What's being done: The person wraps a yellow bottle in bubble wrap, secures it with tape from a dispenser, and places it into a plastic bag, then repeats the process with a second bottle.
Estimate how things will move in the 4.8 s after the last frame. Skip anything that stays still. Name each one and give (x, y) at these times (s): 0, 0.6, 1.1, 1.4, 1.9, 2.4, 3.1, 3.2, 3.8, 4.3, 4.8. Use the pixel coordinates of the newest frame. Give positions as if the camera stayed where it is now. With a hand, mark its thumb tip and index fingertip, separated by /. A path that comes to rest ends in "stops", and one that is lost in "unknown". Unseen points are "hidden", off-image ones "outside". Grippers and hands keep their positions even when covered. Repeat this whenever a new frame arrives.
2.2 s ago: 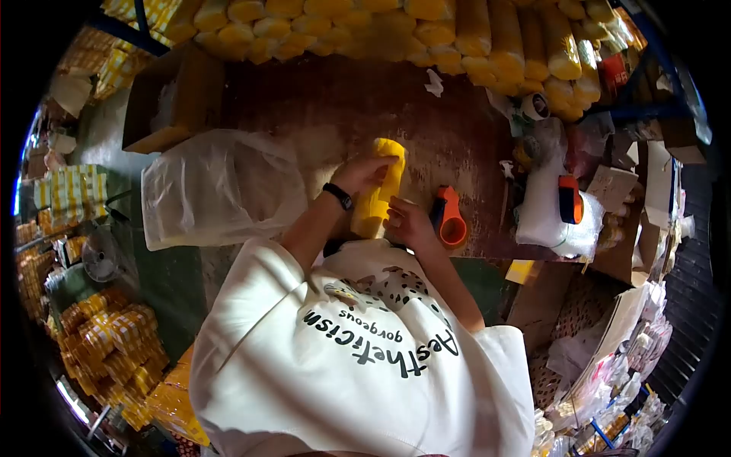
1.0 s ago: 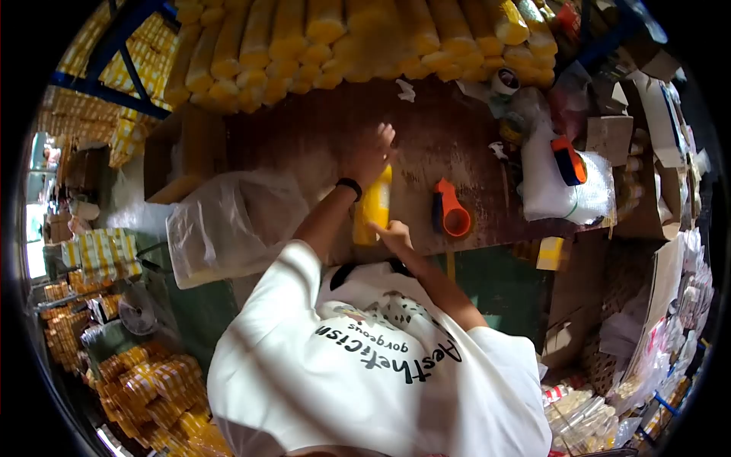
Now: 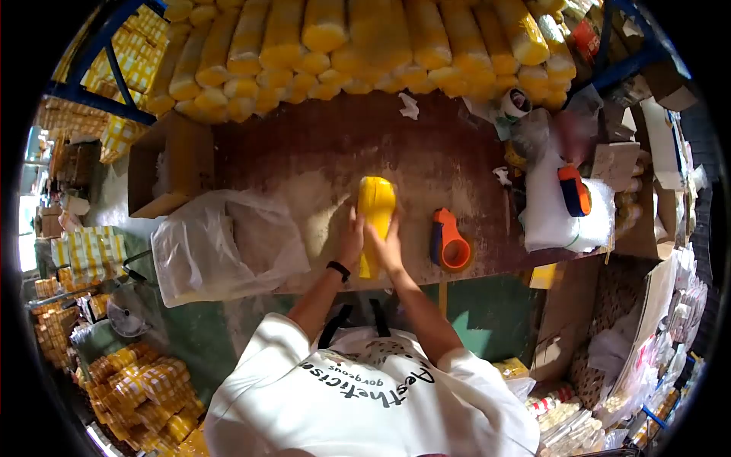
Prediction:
yellow taped cylindrical package: (375, 219) (444, 226) (461, 180) (456, 83) (415, 0) (422, 17) stops
beige cylindrical bottle with lettering: hidden hidden hidden hidden hidden hidden hidden (268, 247) (281, 207) (319, 215) (319, 215)
orange and blue tape dispenser: (573, 191) (573, 191) (573, 191) (573, 191) (573, 191) (573, 191) (573, 191) (573, 191) (573, 191) (575, 186) (482, 158)
left hand: (361, 213)/(358, 208) (449, 236)/(451, 148) (449, 361)/(472, 350) (401, 295)/(379, 250) (286, 303)/(290, 297) (223, 298)/(215, 284) (221, 296)/(220, 288) (236, 288)/(233, 278) (309, 279)/(298, 265) (356, 265)/(354, 254) (467, 263)/(468, 252)
right hand: (369, 225)/(388, 209) (470, 269)/(413, 261) (504, 255)/(439, 228) (505, 91)/(486, 71) (393, 33)/(405, 17) (271, 249)/(267, 245) (248, 250)/(232, 231) (257, 265)/(247, 239) (300, 212)/(301, 176) (573, 200)/(584, 202) (486, 191)/(487, 182)

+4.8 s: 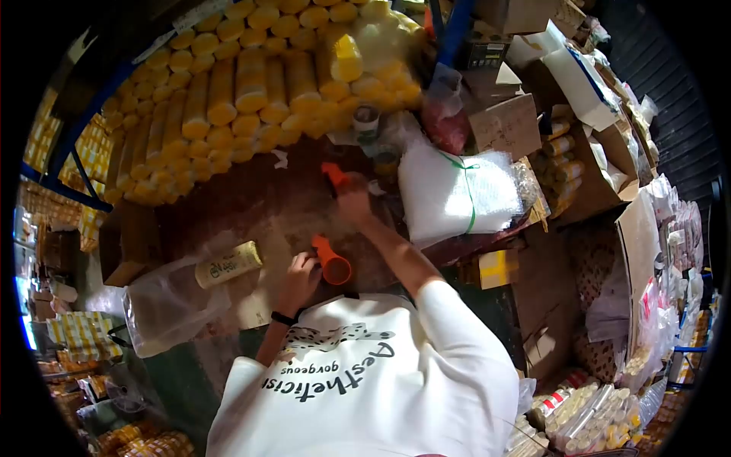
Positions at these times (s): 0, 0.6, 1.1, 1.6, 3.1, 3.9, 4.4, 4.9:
beige cylindrical bottle with lettering: (228, 264) (228, 264) (228, 264) (228, 264) (263, 265) (308, 272) (293, 299) (289, 294)
clear bubble wrap sleeve: hidden (440, 190) (343, 203) (308, 243) (202, 319) (247, 203) (302, 215) (279, 271)
left hand: (318, 271)/(317, 261) (418, 177)/(410, 186) (287, 235)/(282, 243) (263, 281)/(262, 289) (169, 313)/(167, 315) (240, 220)/(239, 213) (254, 239)/(262, 241) (249, 291)/(250, 290)
right hand: (342, 206)/(342, 198) (455, 187)/(460, 179) (455, 177)/(459, 175) (361, 233)/(369, 229) (297, 296)/(286, 275) (319, 324)/(318, 271) (295, 264)/(300, 261) (297, 306)/(302, 311)

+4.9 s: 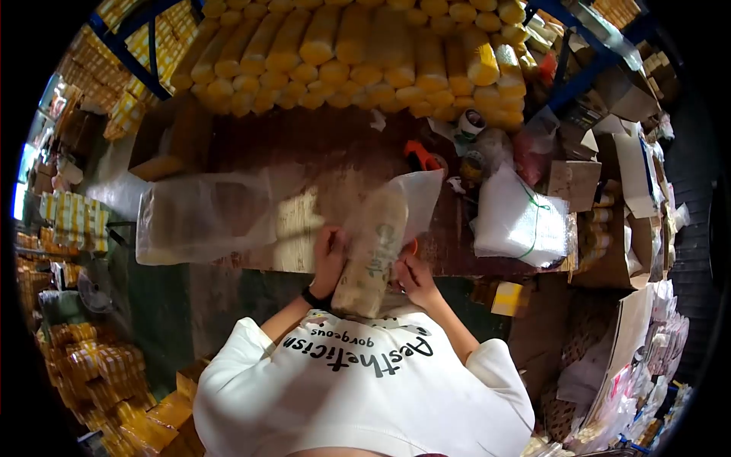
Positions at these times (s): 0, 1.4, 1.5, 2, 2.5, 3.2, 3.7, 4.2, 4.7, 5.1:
beige cylindrical bottle with lettering: (373, 251) (396, 218) (399, 229) (389, 233) (312, 219) (307, 216) (331, 228) (324, 230) (352, 235) (309, 218)
clear bubble wrap sleeve: (388, 226) (389, 225) (402, 228) (395, 231) (314, 220) (302, 218) (326, 227) (320, 229) (347, 233) (302, 210)
orange and blue tape dispenser: (411, 247) (411, 247) (411, 247) (411, 247) (388, 237) (443, 220) stops
left hand: (343, 235)/(344, 234) (372, 241)/(368, 201) (367, 247)/(368, 222) (348, 219)/(348, 219) (272, 220)/(272, 219) (267, 223)/(266, 220) (290, 220)/(280, 219) (275, 205)/(269, 203) (318, 219)/(323, 215) (284, 195)/(277, 194)
right hand: (395, 267)/(396, 273) (412, 260)/(411, 256) (429, 261)/(430, 260) (452, 231)/(448, 231) (368, 236)/(370, 223) (342, 202)/(343, 200) (368, 215)/(369, 216) (362, 209)/(363, 209) (345, 171)/(349, 168) (329, 243)/(337, 199)

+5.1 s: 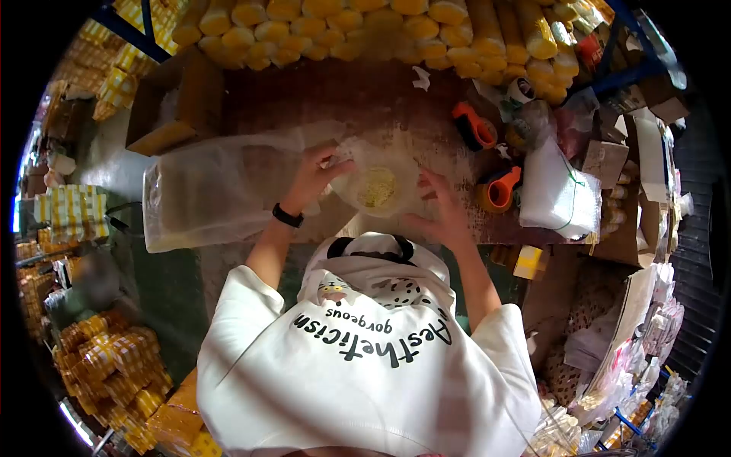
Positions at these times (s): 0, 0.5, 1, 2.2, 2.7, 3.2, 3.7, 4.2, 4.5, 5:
beige cylindrical bottle with lettering: (376, 190) (375, 183) (402, 200) (381, 201) (381, 204) (399, 206) (388, 170) (386, 169) (387, 166) (383, 163)
clear bubble wrap sleeve: (376, 183) (373, 182) (408, 198) (383, 201) (381, 204) (402, 206) (388, 170) (388, 169) (389, 166) (383, 163)
orange and blue tape dispenser: (499, 191) (499, 191) (499, 191) (499, 191) (499, 191) (499, 191) (499, 191) (505, 183) (483, 210) (422, 196)
left hand: (351, 164)/(340, 162) (329, 160)/(337, 158) (380, 189)/(393, 187) (353, 204)/(356, 198) (348, 183)/(343, 181) (385, 204)/(398, 189) (394, 181)/(407, 172) (384, 190)/(407, 185) (380, 183)/(402, 176) (398, 166)/(404, 157)
right hand: (407, 221)/(422, 172) (407, 210)/(405, 206) (442, 212)/(450, 187) (423, 226)/(420, 213) (419, 200)/(421, 196) (427, 194)/(434, 186) (389, 211)/(389, 208) (483, 180)/(493, 185) (478, 221)/(480, 207) (420, 206)/(421, 196)

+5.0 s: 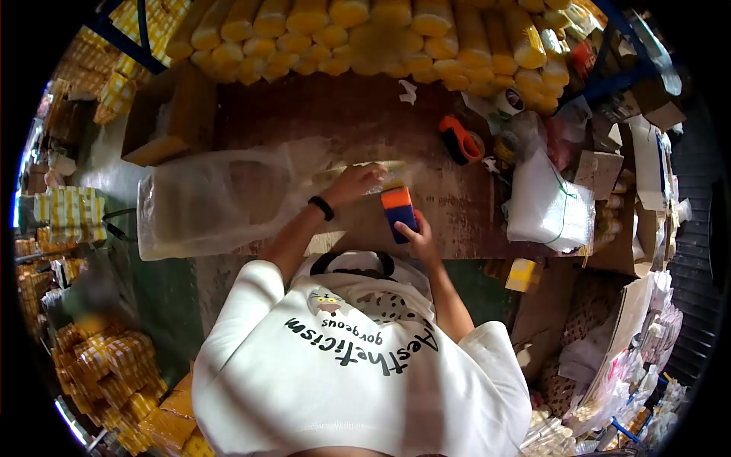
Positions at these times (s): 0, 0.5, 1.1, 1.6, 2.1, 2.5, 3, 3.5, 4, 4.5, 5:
beige cylindrical bottle with lettering: (363, 179) (361, 174) (362, 175) (364, 175) (367, 170) (356, 152) (358, 156) (353, 155) (353, 144) stops
clear bubble wrap sleeve: (363, 179) (361, 174) (362, 175) (364, 175) (367, 170) (356, 152) (358, 156) (353, 155) (353, 144) stops
orange and blue tape dispenser: (400, 214) (395, 203) (396, 205) (400, 225) (398, 213) (394, 176) (396, 203) (394, 183) (389, 187) (389, 172) (388, 188)
left hand: (378, 182)/(385, 174) (389, 176)/(383, 177) (390, 178)/(379, 150) (391, 179)/(382, 157) (403, 171)/(394, 158) (357, 160)/(371, 134) (360, 169)/(370, 135) (360, 180)/(365, 149) (351, 159)/(355, 125) (355, 169)/(358, 131) (347, 154)/(358, 118)
right hand: (399, 223)/(401, 213) (393, 209)/(395, 206) (393, 208)/(396, 210) (399, 222)/(400, 225) (394, 202)/(394, 218) (388, 169)/(395, 185) (391, 198)/(393, 214) (389, 174)/(397, 191) (386, 180)/(389, 194) (386, 164)/(390, 179) (383, 178)/(389, 193)

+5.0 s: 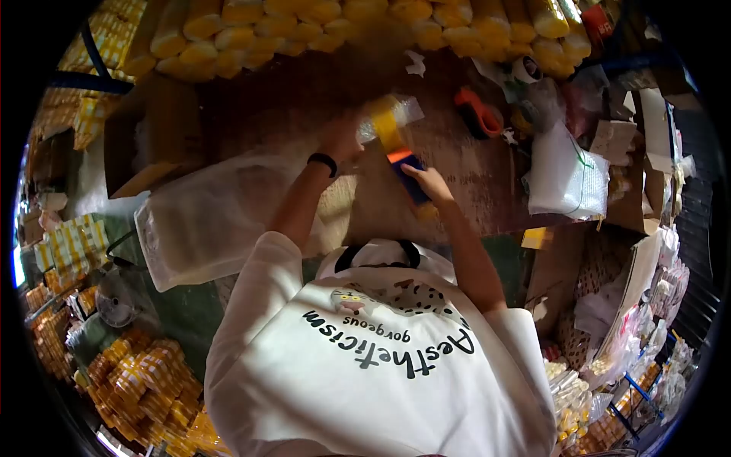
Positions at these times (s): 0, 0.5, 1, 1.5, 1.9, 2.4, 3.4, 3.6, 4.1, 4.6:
beige cylindrical bottle with lettering: (365, 128) (354, 114) (364, 124) (371, 181) (367, 185) (362, 160) (375, 176) (407, 200) (416, 179) (416, 168)
clear bubble wrap sleeve: (365, 128) (354, 114) (366, 124) (371, 181) (370, 185) (364, 159) (377, 174) (410, 200) (418, 180) (418, 168)
orange and blue tape dispenser: (411, 181) (400, 149) (437, 171) (422, 232) (388, 241) (380, 210) (394, 214) (419, 234) (413, 195) (412, 210)
left hand: (360, 144)/(367, 102) (354, 132)/(353, 91) (368, 146)/(361, 107) (395, 221)/(399, 210) (354, 163)/(354, 160) (352, 148)/(349, 147) (366, 208)/(364, 163) (382, 216)/(398, 184) (384, 199)/(394, 160) (379, 180)/(394, 141)
right hand: (404, 168)/(410, 181) (384, 135)/(397, 146) (430, 173)/(442, 176) (423, 256)/(441, 223) (393, 255)/(403, 245) (383, 216)/(391, 214) (397, 217)/(405, 221) (421, 238)/(424, 241) (412, 198)/(417, 212) (415, 205)/(419, 222)

